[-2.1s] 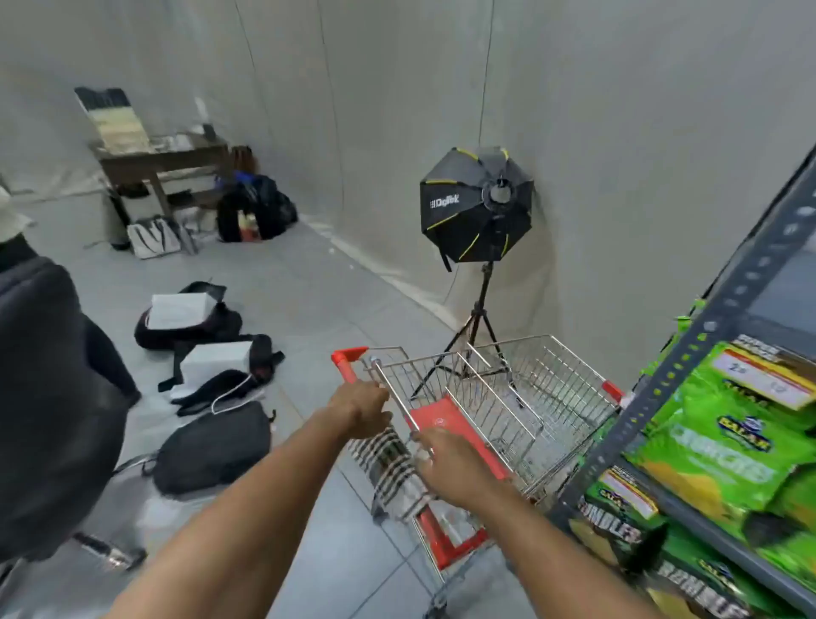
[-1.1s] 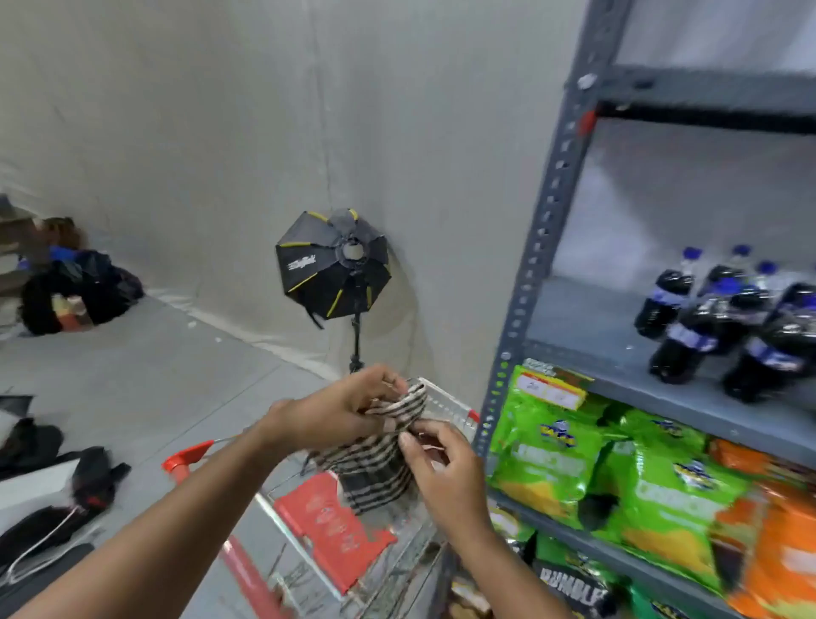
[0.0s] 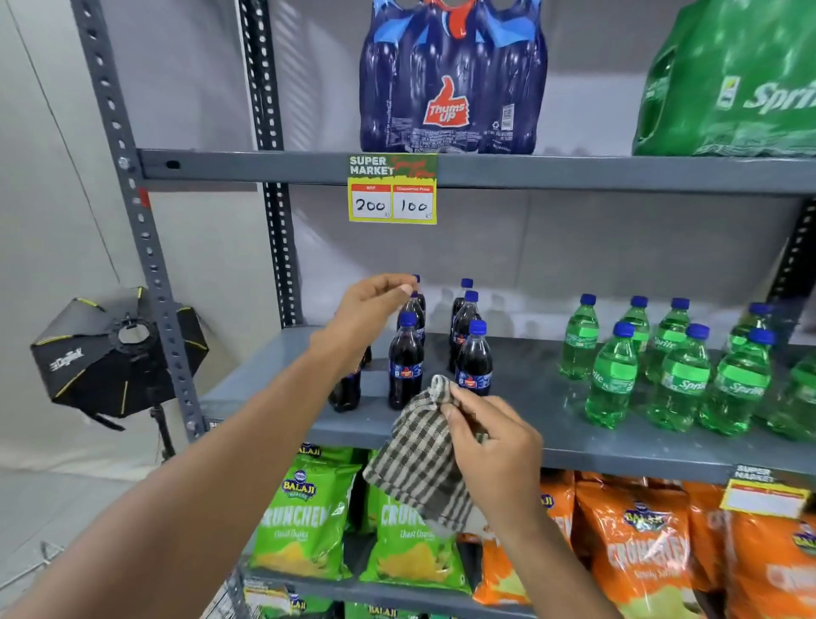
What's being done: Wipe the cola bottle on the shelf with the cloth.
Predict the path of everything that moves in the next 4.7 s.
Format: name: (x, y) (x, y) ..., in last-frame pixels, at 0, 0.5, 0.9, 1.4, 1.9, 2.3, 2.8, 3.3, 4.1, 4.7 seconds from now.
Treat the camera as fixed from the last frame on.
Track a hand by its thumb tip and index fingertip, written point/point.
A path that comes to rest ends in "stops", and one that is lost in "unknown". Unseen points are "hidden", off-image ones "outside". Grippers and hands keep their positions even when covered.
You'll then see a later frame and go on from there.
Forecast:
black and white checkered cloth: (425, 457) (397, 414) (395, 412) (398, 413) (394, 425) (392, 404) (393, 434) (389, 409) (386, 406) (394, 447)
left hand: (409, 292)/(418, 286) (419, 318)/(441, 309) stops
right hand: (452, 412)/(455, 385) (411, 369)/(408, 352) (417, 378)/(406, 354) (422, 380)/(414, 360) (407, 399)/(396, 385) (419, 362)/(410, 344) (414, 407)/(401, 385) (405, 370)/(396, 354) (408, 360)/(397, 344) (417, 423)/(398, 399)

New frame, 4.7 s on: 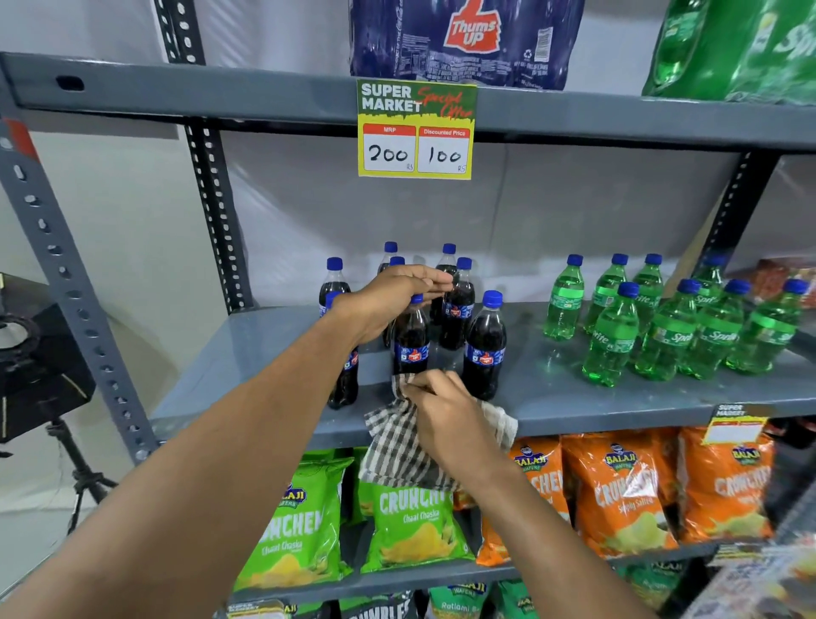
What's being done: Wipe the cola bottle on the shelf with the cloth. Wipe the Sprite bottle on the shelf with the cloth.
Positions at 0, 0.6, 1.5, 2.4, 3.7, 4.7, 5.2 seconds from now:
black and white checkered cloth: (411, 440) (519, 415) (496, 428) (511, 407) (500, 427) (502, 432) (628, 417)
left hand: (424, 287)/(450, 282) (510, 277)/(517, 264) (504, 300)/(519, 278) (507, 307)/(539, 289) (502, 292)/(534, 290) (504, 294)/(535, 293) (573, 246)/(589, 228)
right hand: (432, 409)/(406, 386) (534, 374)/(521, 353) (506, 401)/(485, 381) (521, 355)/(514, 345) (509, 391)/(490, 373) (519, 403)/(496, 384) (654, 383)/(649, 362)

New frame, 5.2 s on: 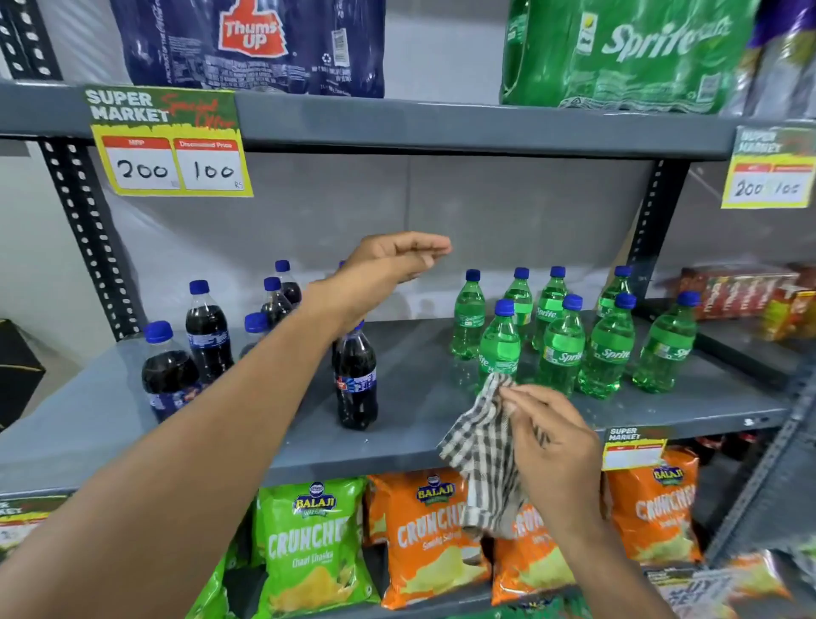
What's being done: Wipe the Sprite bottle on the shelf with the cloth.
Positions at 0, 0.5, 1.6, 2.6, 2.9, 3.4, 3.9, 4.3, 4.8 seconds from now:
black and white checkered cloth: (487, 453) (505, 419) (498, 408) (498, 420) (497, 439) (496, 414) (501, 423) (498, 411) (505, 444)
left hand: (427, 264)/(445, 245) (525, 313)/(523, 300) (512, 301)/(537, 306) (509, 302)/(535, 308) (510, 302)/(538, 310) (508, 301)/(535, 306) (510, 302)/(539, 308) (508, 302)/(537, 306) (509, 301)/(532, 306)
right hand: (518, 413)/(510, 390) (531, 371)/(522, 350) (513, 354)/(501, 336) (507, 378)/(490, 362) (512, 408)/(490, 389) (511, 367)/(494, 353) (519, 377)/(507, 361) (516, 363)/(497, 348) (517, 405)/(497, 391)

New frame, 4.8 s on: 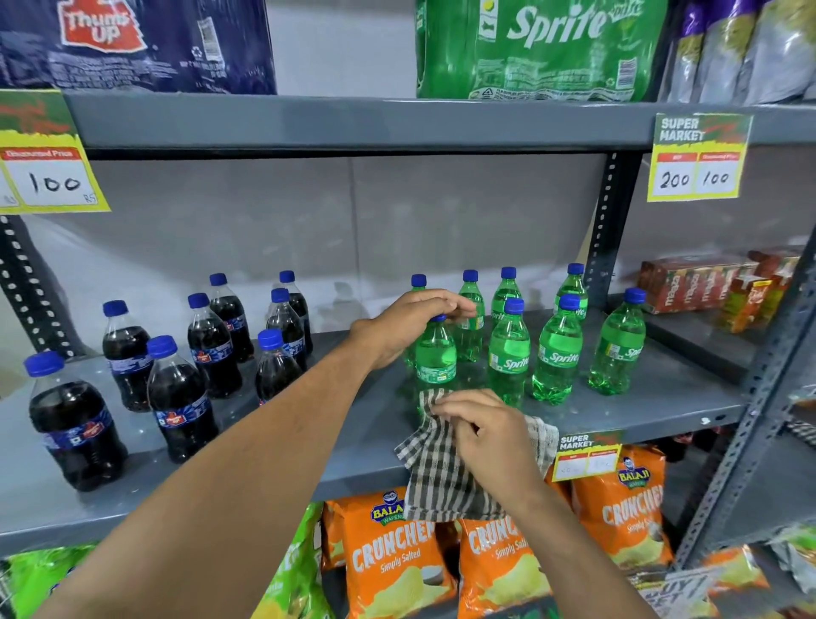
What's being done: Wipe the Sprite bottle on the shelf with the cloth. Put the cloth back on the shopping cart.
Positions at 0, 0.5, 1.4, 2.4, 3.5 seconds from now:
black and white checkered cloth: (444, 462) (433, 454) outside hidden outside
left hand: (447, 307)/(471, 311) (430, 332)/(443, 319) outside unknown
right hand: (459, 418)/(434, 405) (459, 397)/(455, 384) outside unknown

